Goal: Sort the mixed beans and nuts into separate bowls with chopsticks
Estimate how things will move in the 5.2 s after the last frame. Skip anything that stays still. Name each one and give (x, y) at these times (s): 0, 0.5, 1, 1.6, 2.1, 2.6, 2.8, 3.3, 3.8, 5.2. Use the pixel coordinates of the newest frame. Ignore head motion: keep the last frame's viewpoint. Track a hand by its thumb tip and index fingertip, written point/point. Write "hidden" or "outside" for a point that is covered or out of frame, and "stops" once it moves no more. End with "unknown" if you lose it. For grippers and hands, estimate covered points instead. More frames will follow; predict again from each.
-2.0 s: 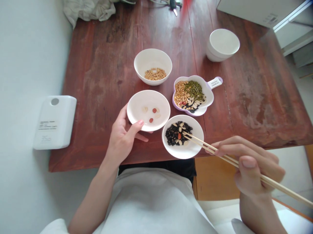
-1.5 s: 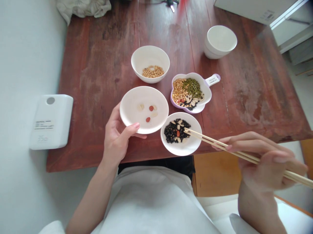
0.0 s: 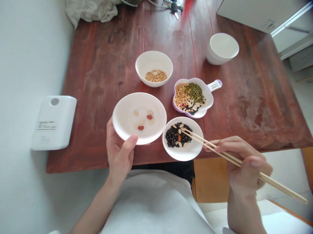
white bowl with peanuts and pumpkin seeds: (139, 118) (142, 121) (142, 125) stops
pair of wooden chopsticks: (242, 164) (244, 163) (241, 156) (240, 162) (240, 158) (239, 167) (240, 174) (249, 163) (240, 162) (239, 159)
red peanut: (179, 138) (179, 138) (179, 138) (178, 139) (177, 134) (147, 134) stops
left hand: (139, 132)/(123, 111) (137, 135)/(123, 111) (134, 139)/(120, 114) (137, 138)/(120, 114) (138, 141)/(121, 115) (137, 140)/(119, 115) (138, 139)/(119, 114) (139, 137)/(119, 113) (139, 138)/(120, 113) (138, 141)/(121, 114)
right hand: (254, 159)/(216, 152) (282, 166)/(229, 158) outside/(237, 162) (267, 155)/(214, 157) outside/(245, 163) (235, 170)/(209, 159) (188, 154)/(194, 159) (254, 155)/(215, 155) (215, 141)/(201, 151) (230, 143)/(209, 152)

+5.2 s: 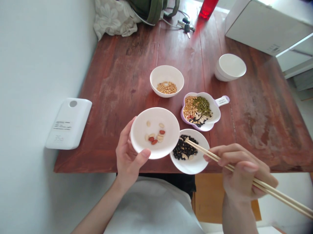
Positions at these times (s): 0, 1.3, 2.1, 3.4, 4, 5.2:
pair of wooden chopsticks: (250, 179) (224, 189) hidden (242, 184) (245, 179) (241, 177)
right hand: (242, 162)/(219, 168) (201, 162)/(196, 170) unknown

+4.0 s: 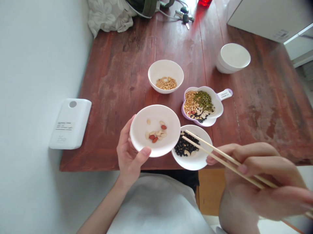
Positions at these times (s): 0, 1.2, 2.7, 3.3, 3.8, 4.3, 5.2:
pair of wooden chopsticks: (249, 175) (246, 173) (244, 164) (244, 167) (245, 160) (253, 163) (255, 161)
right hand: outside/(240, 178) outside/(263, 193) (309, 173)/(260, 184) (219, 153)/(218, 170) (292, 156)/(264, 173) (257, 155)/(245, 170) (234, 153)/(230, 167)

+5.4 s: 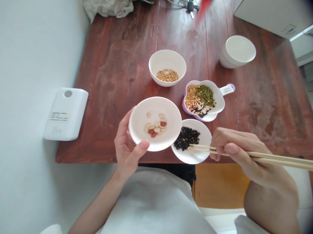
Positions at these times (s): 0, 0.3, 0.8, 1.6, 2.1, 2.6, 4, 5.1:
white bowl with peanuts and pumpkin seeds: (155, 124) (155, 124) (155, 124) (155, 124) (155, 124) (155, 124) (154, 124) (145, 118)
pair of wooden chopsticks: (254, 157) (254, 153) (253, 154) (253, 161) (252, 157) (251, 150) (250, 161) (300, 71)
red peanut: (154, 135) (154, 135) (153, 135) (154, 136) (153, 136) (153, 137) (154, 135) (149, 127)
left hand: (148, 142)/(132, 111) (148, 141)/(133, 110) (148, 142)/(133, 111) (148, 142)/(132, 110) (149, 142)/(133, 110) (149, 144)/(133, 110) (148, 141)/(132, 110) (140, 131)/(124, 111)
right hand: (225, 147)/(225, 161) (222, 142)/(221, 158) (216, 145)/(216, 160) (214, 155)/(219, 164) (208, 150)/(213, 162) (296, 187)/(241, 166) (217, 145)/(211, 156) unknown

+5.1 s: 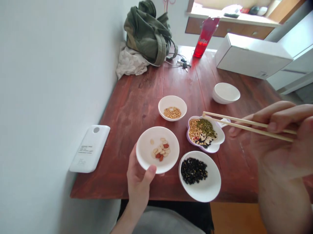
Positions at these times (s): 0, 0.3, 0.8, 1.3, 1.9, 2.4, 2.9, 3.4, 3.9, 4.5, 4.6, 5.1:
white bowl with peanuts and pumpkin seeds: (157, 150) (156, 148) (157, 146) (130, 124) (133, 101) stops
pair of wooden chopsticks: (259, 128) (258, 117) (261, 125) (267, 119) (262, 120) (267, 118) (261, 121) (255, 119) (250, 122) (264, 134) (271, 133) (252, 131)
white bowl with black beans: (200, 176) (200, 176) (200, 176) (200, 176) (200, 176) (200, 176) (184, 164) (178, 156) (156, 141) (204, 183) (211, 192) (211, 183)
left hand: (154, 162)/(140, 143) (154, 160)/(140, 142) (157, 158)/(141, 141) (132, 133)/(111, 121) (131, 107)/(116, 95) (207, 213)/(210, 161) (173, 182)/(188, 144) (173, 179)/(178, 133) (154, 156)/(151, 121) (193, 219)/(208, 164) (200, 230)/(225, 178) (201, 219)/(222, 166)
right hand: outside/(277, 132) (236, 98)/(218, 109) (259, 113)/(244, 120) (268, 110)/(254, 115) (284, 106)/(260, 115) (292, 107)/(267, 115) (287, 104)/(260, 114) (275, 106)/(253, 116) (276, 107)/(250, 122) (273, 125)/(242, 141) (271, 126)/(245, 143) (229, 130)/(228, 145)

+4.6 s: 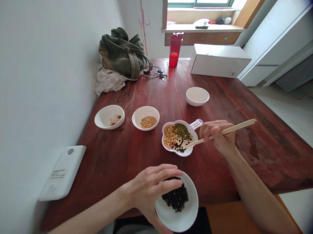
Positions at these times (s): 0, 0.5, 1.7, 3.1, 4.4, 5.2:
pair of wooden chopsticks: (220, 133) (208, 133) (213, 131) (208, 130) stops
white bowl with black beans: (177, 201) (180, 192) (177, 179) stops
left hand: outside/(188, 184) (174, 233)/(189, 171) (178, 221)/(179, 169) (176, 220)/(180, 169) stops
right hand: (214, 128)/(207, 145) (188, 135)/(195, 149) (192, 132)/(196, 144) (189, 135)/(197, 142) (188, 134)/(196, 140) (190, 132)/(196, 141)

